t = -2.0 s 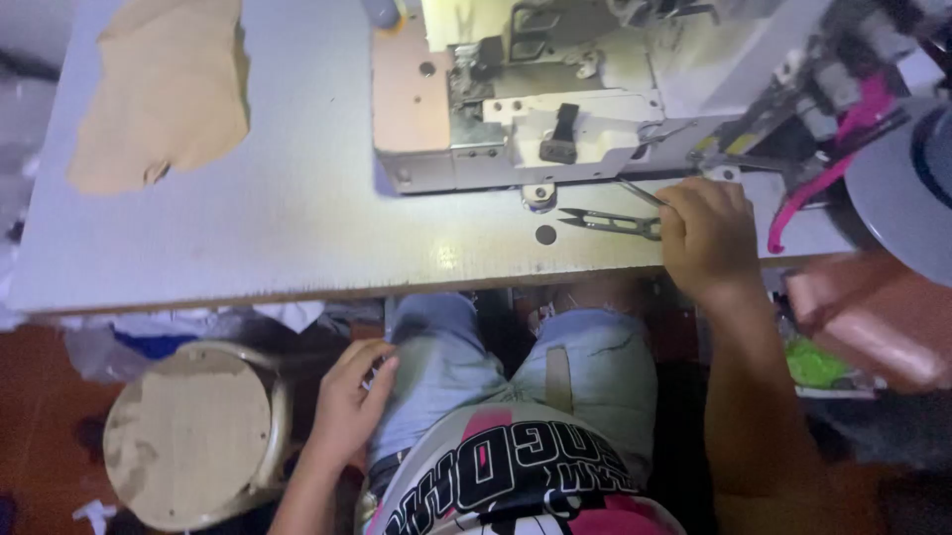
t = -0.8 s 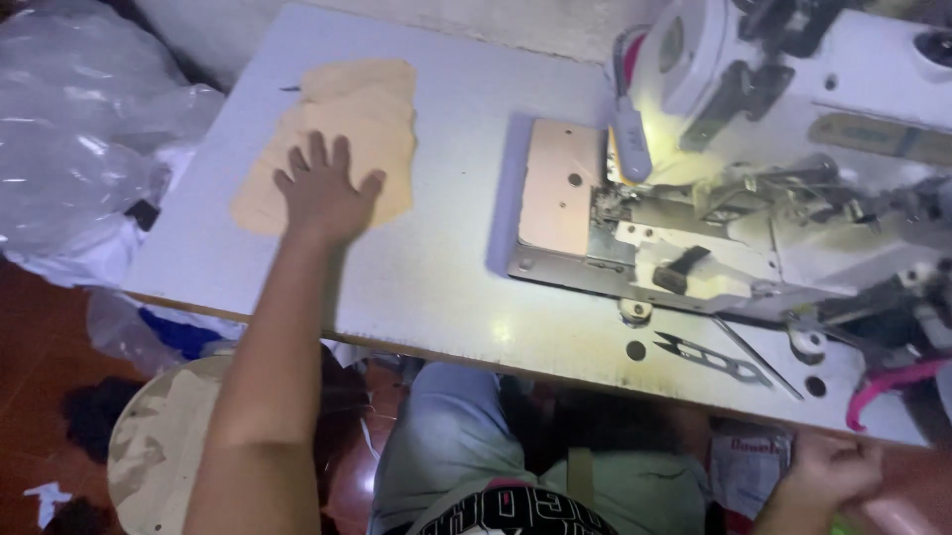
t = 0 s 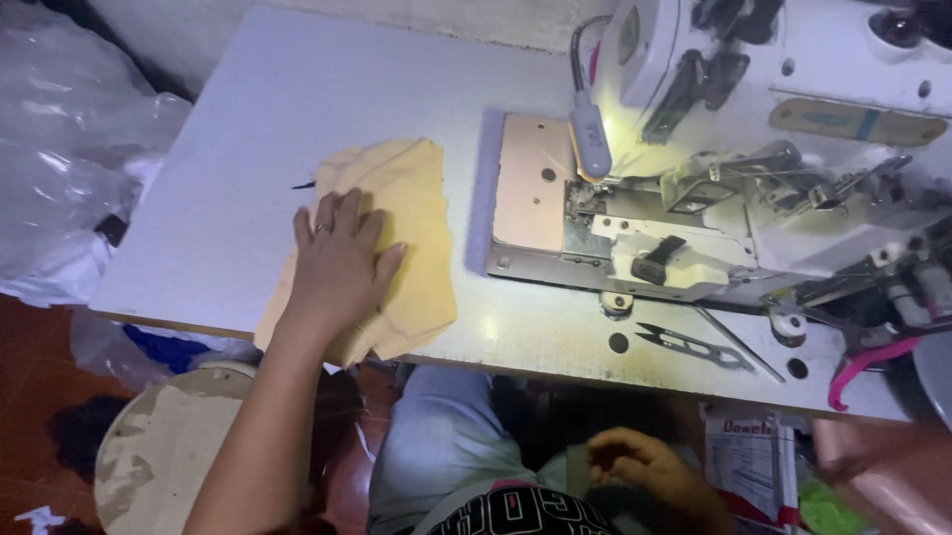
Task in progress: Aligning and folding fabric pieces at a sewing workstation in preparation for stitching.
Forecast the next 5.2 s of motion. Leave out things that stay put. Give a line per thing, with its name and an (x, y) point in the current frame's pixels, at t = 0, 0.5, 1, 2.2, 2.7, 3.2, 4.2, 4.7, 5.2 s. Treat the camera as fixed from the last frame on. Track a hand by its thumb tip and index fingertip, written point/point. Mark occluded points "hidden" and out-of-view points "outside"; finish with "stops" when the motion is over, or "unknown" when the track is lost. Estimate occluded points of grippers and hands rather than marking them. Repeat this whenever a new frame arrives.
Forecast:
stack of peach fabric pieces: (372, 250) (346, 226) (347, 211) (426, 218) stops
peach fabric piece: hidden hidden hidden (347, 232) (408, 295) (547, 429) (524, 384) (592, 273) (584, 330)
metal thread snips: (696, 348) (696, 348) (696, 348) (696, 348) (691, 343) (748, 354) (771, 362) stops
left hand: (400, 247)/(378, 224) (344, 188)/(306, 164) (394, 176)/(373, 150) (329, 177)/(341, 177) (421, 219)/(413, 240) (524, 380)/(523, 404) (543, 322)/(543, 345) (468, 222)/(466, 218) (501, 343)/(494, 332)
right hand: (611, 466)/(592, 445) (380, 321)/(371, 284) (396, 310)/(394, 272) (405, 330)/(399, 289) (676, 355)/(675, 336) (745, 353)/(741, 348) (555, 435)/(534, 427) (714, 311)/(718, 309) (643, 379)/(652, 360)

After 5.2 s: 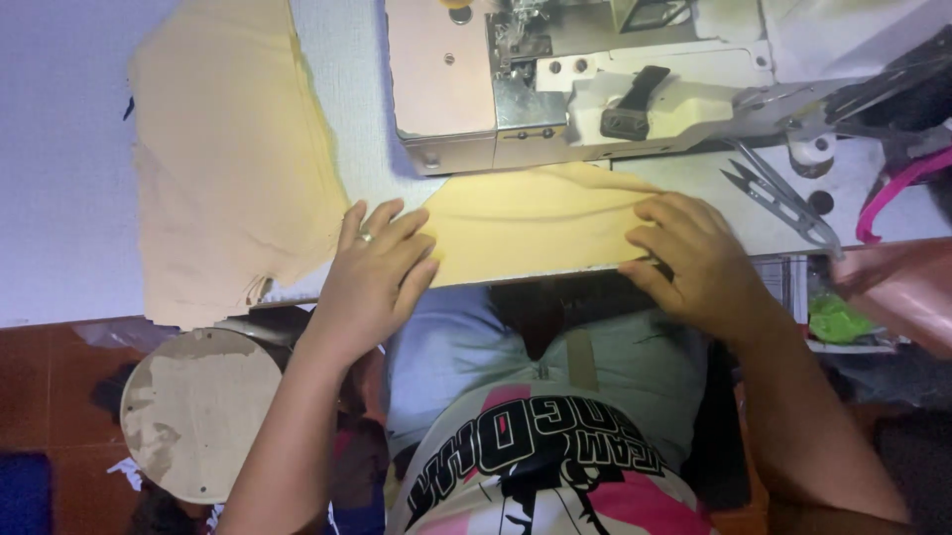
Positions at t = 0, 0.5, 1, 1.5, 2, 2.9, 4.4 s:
peach fabric piece: (538, 223) (546, 223) (545, 218) (544, 211) (547, 210) (544, 220) (523, 191)
left hand: (439, 262)/(431, 249) (437, 291)/(426, 266) (421, 271)/(416, 271) (420, 263)/(411, 268) (419, 258)/(412, 268) (419, 305)/(422, 295) (577, 156)/(539, 83)
right hand: (617, 266)/(628, 238) (555, 277)/(556, 255) (557, 266)/(560, 266) (556, 251)/(559, 254) (562, 243)/(563, 245) (560, 264)/(549, 260) (540, 275)/(526, 274)

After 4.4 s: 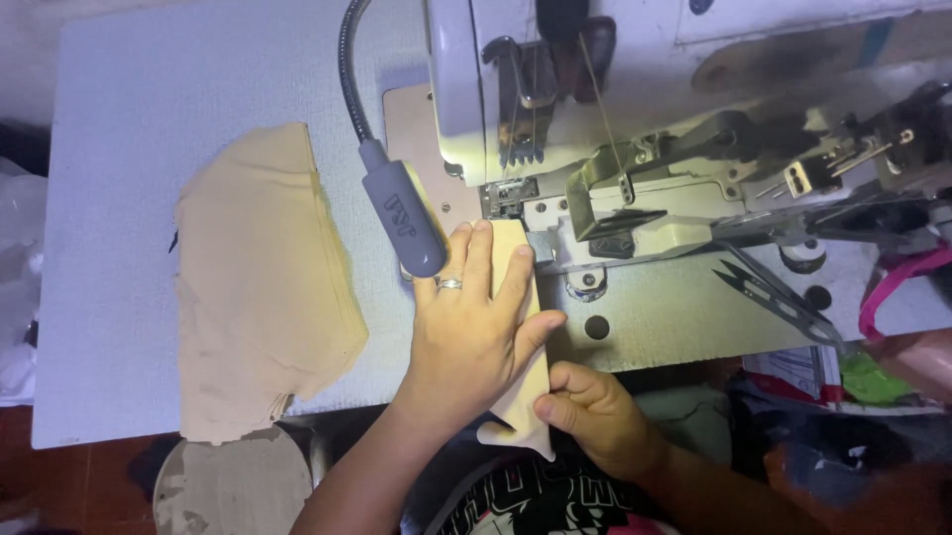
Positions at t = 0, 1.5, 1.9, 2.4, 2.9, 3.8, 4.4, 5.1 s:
peach fabric piece: (518, 334) (506, 302) (513, 299) (507, 304) (503, 322) (507, 352) (504, 340) (482, 295)
left hand: (562, 316)/(523, 249) (547, 277)/(500, 226) (557, 278)/(516, 219) (548, 281)/(515, 222) (549, 289)/(517, 237) (555, 292)/(523, 233) (484, 273)/(480, 246) (451, 199)/(452, 187)
right hand: (539, 406)/(527, 403) (532, 365)/(526, 366) (534, 361)/(520, 358) (526, 363)/(517, 360) (524, 357)/(517, 352) (519, 379)/(517, 383) (526, 403)/(521, 411) (514, 333)/(517, 334)

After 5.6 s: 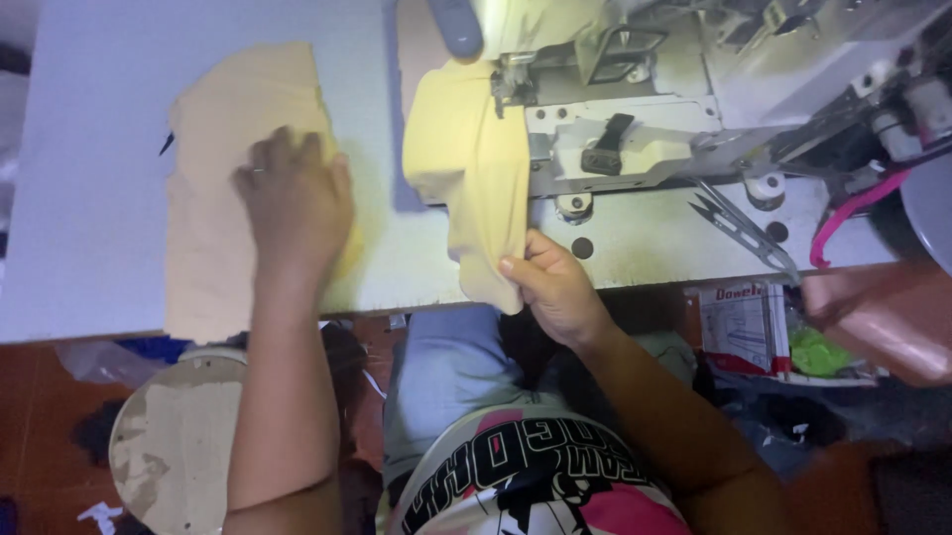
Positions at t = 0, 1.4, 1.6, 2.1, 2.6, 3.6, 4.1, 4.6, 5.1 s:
peach fabric piece: (476, 166) (472, 160) (472, 163) (473, 164) (471, 185) (473, 188) (475, 177) (471, 140) (475, 204)
left hand: (338, 164)/(317, 147) (492, 37)/(496, 22) (480, 25)/(480, 28) (460, 262)/(468, 215) (495, 317)/(503, 280) (503, 340)/(508, 323) (486, 311)/(492, 302) (462, 226)/(463, 238) (511, 355)/(515, 349)
right hand: (503, 262)/(494, 245) (507, 261)/(492, 235) (504, 260)/(488, 237) (511, 291)/(500, 285) (524, 314)/(521, 333) (516, 331)/(511, 339) (495, 316)/(487, 334) (533, 159)/(525, 131) (499, 363)/(479, 339)

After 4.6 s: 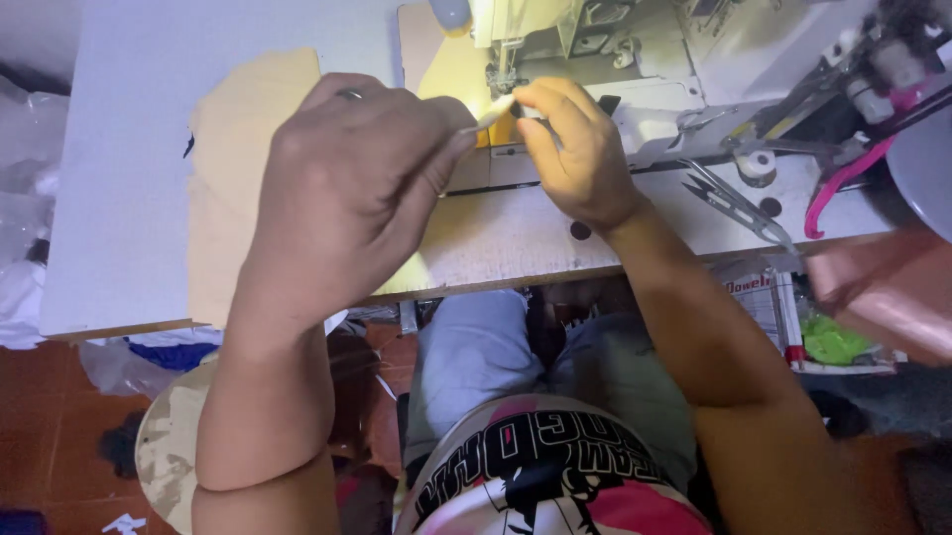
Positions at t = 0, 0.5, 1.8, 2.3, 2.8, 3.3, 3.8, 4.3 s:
peach fabric piece: (469, 86) (475, 148) (472, 76) (471, 62) (456, 45) (438, 24) (410, 49) (407, 102)
left hand: (460, 131)/(462, 150) (511, 274)/(515, 274) (491, 112)/(476, 100) (465, 66)/(469, 64) (449, 3)/(433, 36) outside (388, 63)/(426, 8) (389, 184)/(379, 193)
right hand: (527, 118)/(518, 91) (503, 297)/(484, 280) (516, 142)/(506, 142) (507, 117)/(507, 110) (535, 204)/(537, 179) (528, 210)/(527, 201) stops

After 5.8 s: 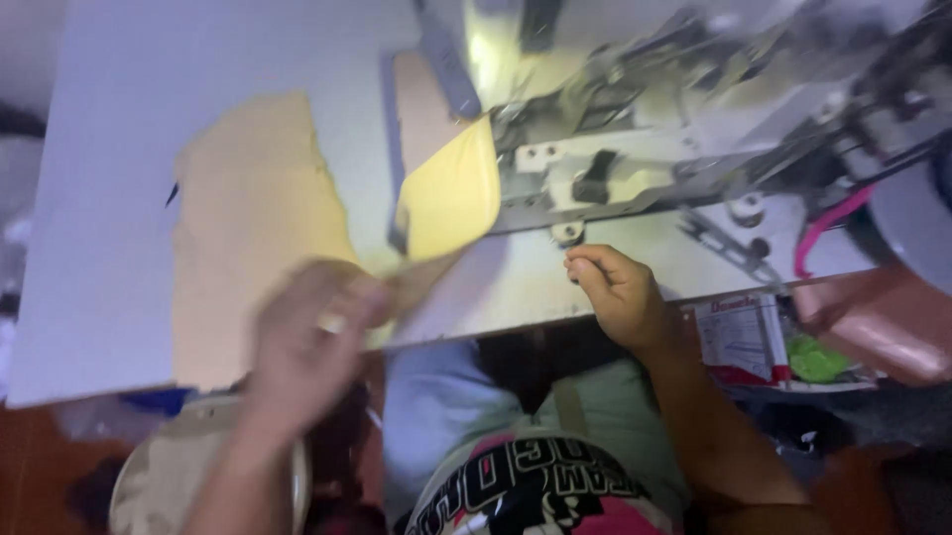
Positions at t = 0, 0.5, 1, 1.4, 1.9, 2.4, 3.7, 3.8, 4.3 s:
peach fabric piece: (446, 201) (429, 81) (442, 105) stops
peach fabric piece: hidden hidden hidden (256, 234) (256, 234) (261, 232) (460, 358) (457, 321) (541, 280)
left hand: (368, 291)/(379, 296) outside (357, 144)/(327, 115) (334, 242)/(293, 209) (339, 281)/(333, 285) (323, 272)/(317, 281) (366, 250)/(367, 261) (368, 240)/(365, 252) (457, 342)/(453, 328)
right hand: (578, 263)/(569, 257) (601, 254)/(587, 245) (583, 262)/(570, 255) (573, 263)/(563, 258) (570, 268)/(558, 264) (356, 325)/(344, 288) (532, 408)/(510, 408) (565, 364)/(550, 361) (614, 316)/(616, 290)

